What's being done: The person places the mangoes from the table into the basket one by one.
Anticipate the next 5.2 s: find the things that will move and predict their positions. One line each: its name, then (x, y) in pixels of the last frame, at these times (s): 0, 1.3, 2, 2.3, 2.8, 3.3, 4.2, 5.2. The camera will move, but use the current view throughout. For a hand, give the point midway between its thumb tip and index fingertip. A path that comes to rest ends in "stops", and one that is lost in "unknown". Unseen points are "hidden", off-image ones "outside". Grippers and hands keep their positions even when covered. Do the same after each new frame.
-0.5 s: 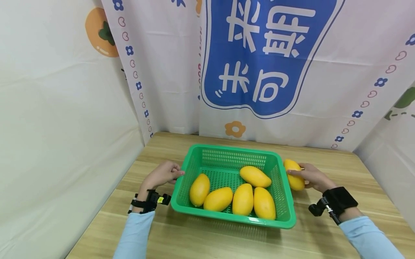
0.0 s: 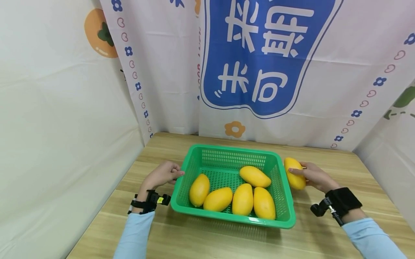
yellow mango: (295, 173) (297, 168) (294, 163) (291, 161) (282, 158) (275, 157) (263, 157) (252, 160)
right hand: (284, 168) (286, 162) (283, 157) (279, 155) (271, 152) (265, 151) (252, 151) (241, 155)

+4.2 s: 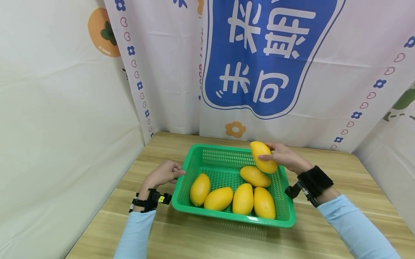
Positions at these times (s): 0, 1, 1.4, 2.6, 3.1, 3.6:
yellow mango: (263, 157) (253, 160) (249, 161) (234, 168) (231, 171) (230, 175)
right hand: (253, 151) (242, 155) (238, 156) (222, 163) (220, 166) (219, 169)

